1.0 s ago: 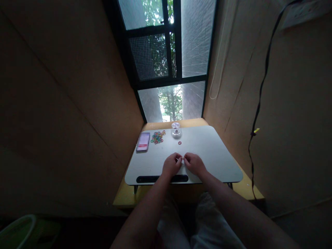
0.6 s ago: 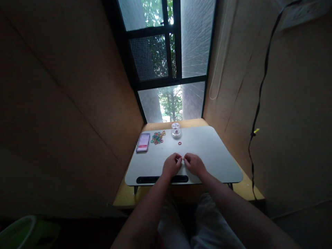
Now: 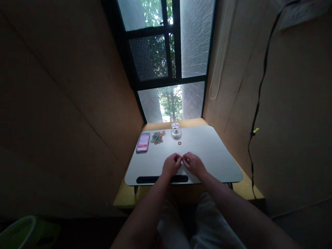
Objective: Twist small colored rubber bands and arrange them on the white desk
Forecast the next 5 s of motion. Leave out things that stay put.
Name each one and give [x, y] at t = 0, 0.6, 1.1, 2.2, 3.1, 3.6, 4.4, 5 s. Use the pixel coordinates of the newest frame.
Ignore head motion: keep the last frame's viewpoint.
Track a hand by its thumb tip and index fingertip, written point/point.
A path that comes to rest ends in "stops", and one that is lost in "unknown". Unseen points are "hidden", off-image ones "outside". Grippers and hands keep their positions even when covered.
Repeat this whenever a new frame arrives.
yellow rubber band: hidden [183, 159] [183, 159] [183, 158] [185, 151] [187, 143] stops
left hand: [181, 158]/[181, 160] [181, 157]/[181, 160] [181, 158]/[180, 159] [181, 159]/[181, 157] [180, 158]/[180, 154] [181, 158]/[181, 157] [177, 154]/[173, 148] [170, 145]/[166, 141]
right hand: [184, 160]/[184, 161] [184, 160]/[183, 158] [184, 159]/[184, 160] [185, 158]/[184, 159] [187, 152]/[187, 153] [190, 143]/[190, 142] stops

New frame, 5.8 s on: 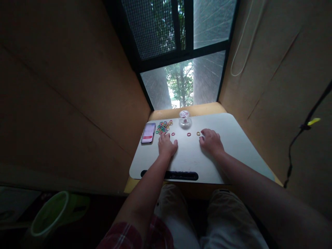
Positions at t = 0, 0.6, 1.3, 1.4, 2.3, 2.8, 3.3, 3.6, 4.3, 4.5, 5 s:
pinkish-red rubber band: [173, 134] [173, 134] [171, 132] [171, 132] [167, 132] [167, 132] [167, 132] [167, 132] [167, 132] [167, 132] hidden
left hand: [176, 140]/[170, 134] [166, 136]/[166, 131] [175, 139]/[173, 131] [174, 139]/[173, 131] [188, 154]/[188, 151] [189, 156]/[189, 153] [189, 154]/[188, 151] [189, 153]/[189, 151] [190, 155]/[191, 151] [188, 152]/[189, 151] [190, 154]/[190, 153]
right hand: [202, 137]/[201, 133] [202, 137]/[202, 134] [202, 137]/[201, 134] [202, 137]/[201, 133] [189, 153]/[187, 152] [192, 153]/[191, 154] [192, 153]/[191, 155] [192, 153]/[192, 155] stops

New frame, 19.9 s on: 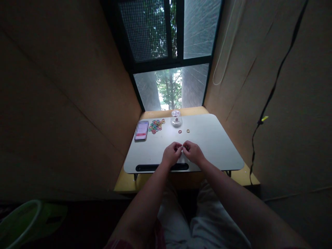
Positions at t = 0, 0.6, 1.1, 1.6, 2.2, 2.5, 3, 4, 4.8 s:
green rubber band: [182, 147] [181, 147] [182, 146] [182, 146] [190, 138] [199, 131] stops
left hand: [181, 148]/[181, 147] [180, 147]/[181, 147] [180, 147]/[181, 146] [181, 149]/[181, 147] [181, 148]/[181, 146] [181, 148]/[181, 146] [182, 148]/[181, 147] [165, 137]/[160, 132] [160, 133]/[160, 132]
right hand: [184, 148]/[183, 149] [183, 148]/[184, 150] [183, 148]/[184, 149] [183, 149]/[183, 149] [191, 139]/[193, 139] [200, 131]/[200, 132] [194, 133]/[196, 130] [193, 138]/[197, 126] [195, 137]/[198, 128]

